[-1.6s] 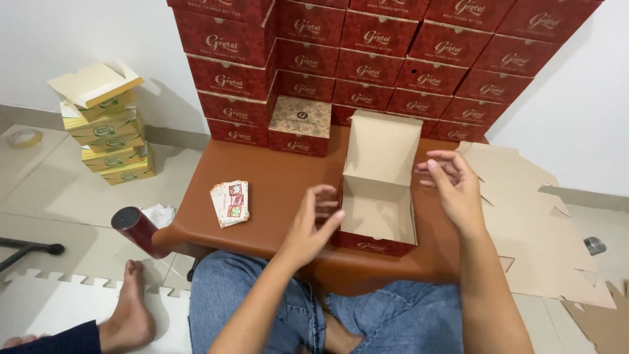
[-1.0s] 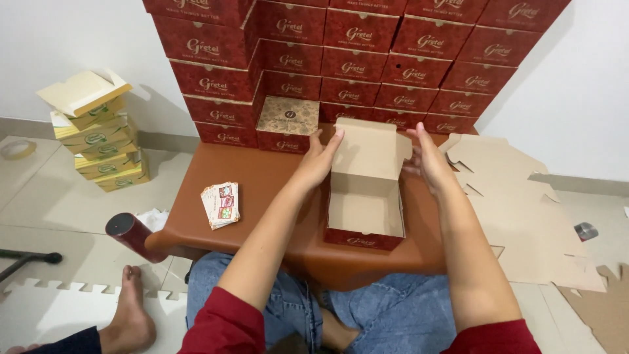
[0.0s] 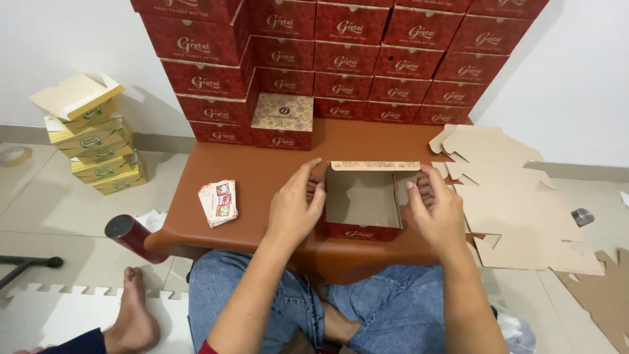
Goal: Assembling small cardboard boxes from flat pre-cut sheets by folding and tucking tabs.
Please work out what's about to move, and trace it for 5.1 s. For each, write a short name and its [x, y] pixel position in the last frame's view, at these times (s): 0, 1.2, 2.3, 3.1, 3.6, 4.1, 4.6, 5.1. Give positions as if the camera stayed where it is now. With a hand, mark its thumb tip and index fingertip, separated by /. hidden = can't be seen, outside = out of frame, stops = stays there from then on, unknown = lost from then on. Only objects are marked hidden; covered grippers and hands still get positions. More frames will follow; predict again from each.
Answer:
red cardboard box with patterned lid: [364, 201] [364, 201] [369, 203] [365, 206] [365, 203] [375, 195] [368, 198] [368, 198]
left hand: [320, 189]/[321, 162] [330, 206]/[320, 176] [332, 207]/[331, 178] [340, 227]/[335, 204] [344, 235]/[341, 225] [345, 236]/[351, 217] [304, 226]/[303, 208] [214, 227]/[203, 210]
right hand: [412, 185]/[413, 168] [399, 204]/[396, 177] [410, 218]/[405, 190] [401, 235]/[405, 213] [404, 226]/[402, 217] [426, 126]/[429, 119] [373, 173]/[370, 154] [227, 220]/[220, 204]

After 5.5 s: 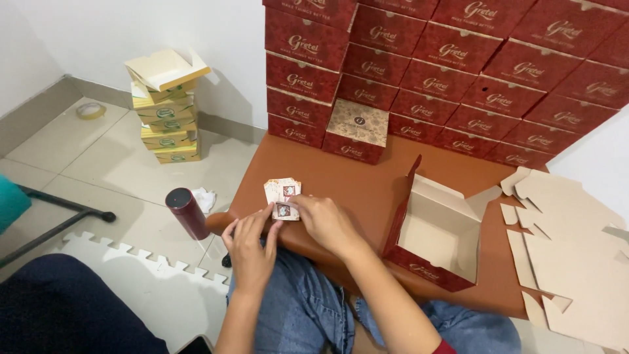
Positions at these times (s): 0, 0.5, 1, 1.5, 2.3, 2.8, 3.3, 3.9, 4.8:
red cardboard box with patterned lid: [438, 234] [438, 234] [438, 234] [438, 234] [456, 242] [451, 242] [453, 245] stops
small printed card: [286, 206] [372, 251] [435, 239] [427, 247] [441, 249] [441, 249] [441, 249] [441, 249] hidden
left hand: [280, 223]/[273, 205] [332, 211]/[354, 203] [424, 222]/[436, 210] [422, 219]/[421, 227] [409, 208]/[413, 195] [397, 231]/[405, 199] [402, 238]/[414, 203] [403, 236]/[414, 204] [405, 245]/[420, 215]
right hand: [300, 209]/[292, 201] [411, 267]/[399, 253] [466, 246]/[454, 244] [445, 241]/[444, 241] [496, 249]/[511, 235] [485, 255]/[490, 226] [482, 262]/[489, 231] [494, 256]/[497, 223] [484, 265]/[481, 234]

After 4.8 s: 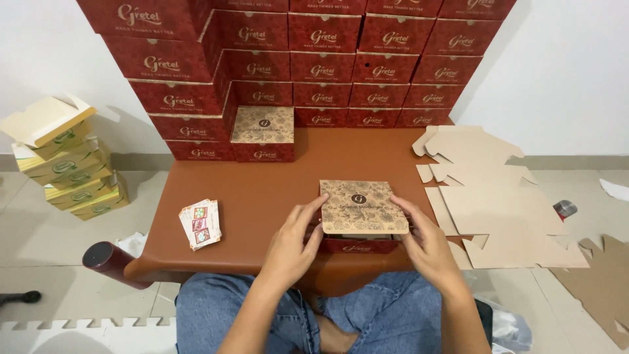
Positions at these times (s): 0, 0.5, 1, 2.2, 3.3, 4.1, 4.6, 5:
red cardboard box with patterned lid: [361, 215] [357, 215] [358, 210] [359, 204] [349, 187] outside outside outside
left hand: [320, 230]/[327, 199] [310, 235]/[318, 205] [323, 232]/[323, 216] [319, 219]/[322, 209] [313, 214]/[306, 188] outside outside [282, 202]/[281, 180]
right hand: [395, 226]/[386, 199] [408, 238]/[400, 207] [397, 240]/[395, 219] [398, 236]/[392, 219] [386, 226]/[382, 211] outside outside [300, 195]/[299, 171]

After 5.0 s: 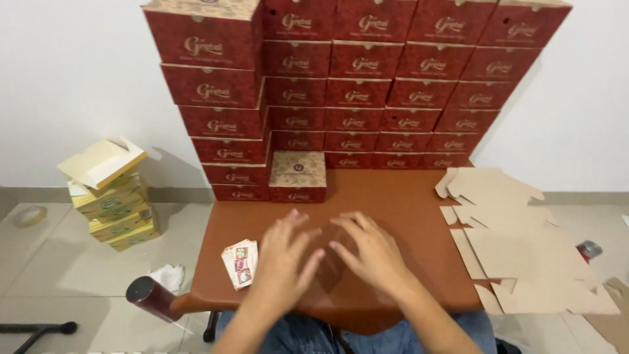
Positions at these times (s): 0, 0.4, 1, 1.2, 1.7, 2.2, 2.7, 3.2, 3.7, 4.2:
flat pre-cut box sheet: [516, 236] [516, 236] [516, 236] [516, 236] outside outside [490, 248] [429, 251] [405, 261] [407, 264]
stack of flat cardboard sheets: [512, 241] [512, 241] [512, 241] [512, 241] [512, 241] [512, 241] [512, 241] [537, 245] [517, 244] [510, 248]
left hand: [321, 254]/[319, 232] [391, 306]/[389, 274] [491, 314]/[493, 275] [496, 309]/[499, 272] [495, 311]/[509, 282] [496, 310]/[511, 294] [400, 311]/[374, 268] [365, 318]/[379, 300] [339, 337]/[350, 322] [346, 340]/[352, 325]
right hand: [335, 245]/[333, 220] [398, 307]/[399, 278] [508, 315]/[522, 289] [507, 313]/[511, 288] [538, 301]/[529, 283] [586, 283]/[580, 274] [428, 303]/[425, 298] [548, 318]/[541, 290] [507, 324]/[501, 293] outside/[458, 308]

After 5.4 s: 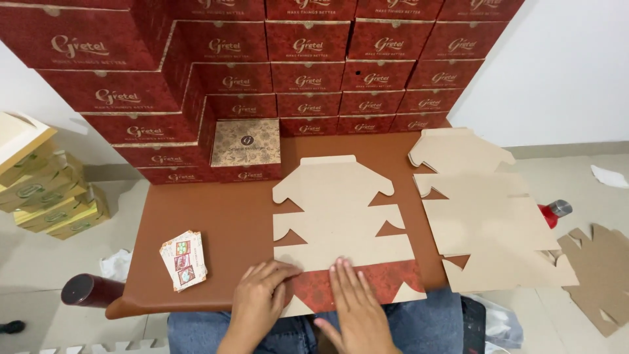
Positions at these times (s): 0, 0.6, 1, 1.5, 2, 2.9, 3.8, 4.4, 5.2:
flat pre-cut box sheet: [340, 234] [339, 232] [334, 247] [336, 243] [337, 244] [337, 247] [346, 257] [344, 259] [361, 252]
left hand: [279, 284]/[297, 274] [316, 323]/[308, 262] [266, 315]/[292, 296] [282, 253]/[268, 238] [287, 255]/[270, 231] [284, 267]/[252, 246] [328, 235]/[314, 212] [328, 238]/[317, 215] [331, 280]/[332, 275]
right hand: [314, 318]/[333, 269] [362, 310]/[352, 264] [415, 318]/[392, 293] [389, 257]/[411, 217] [346, 296]/[361, 257] [373, 267]/[375, 234] [363, 293]/[386, 269] [366, 249]/[375, 222] [421, 248]/[426, 246]

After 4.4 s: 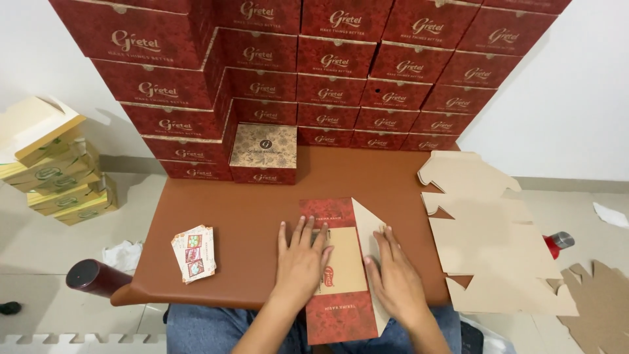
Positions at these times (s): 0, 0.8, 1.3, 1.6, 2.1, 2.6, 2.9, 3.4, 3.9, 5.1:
flat pre-cut box sheet: [346, 269] [364, 262] [328, 266] [324, 263] [332, 267] [337, 269] [348, 230] [348, 233] [356, 240] [355, 241]
left hand: [332, 248]/[323, 224] [335, 284]/[336, 280] [304, 292]/[300, 257] [305, 292]/[297, 258] [310, 295]/[299, 265] [335, 326]/[316, 293] [344, 306]/[354, 288] [322, 295]/[312, 250] [318, 318]/[321, 314] [379, 334]/[364, 285]
right hand: [368, 261]/[378, 235] [421, 264]/[427, 262] [347, 298]/[367, 241] [331, 306]/[336, 260] [331, 250]/[343, 210] [399, 255]/[398, 247] [394, 197]/[406, 182] [377, 263]/[381, 238] [426, 328]/[405, 313] [386, 305]/[403, 291]

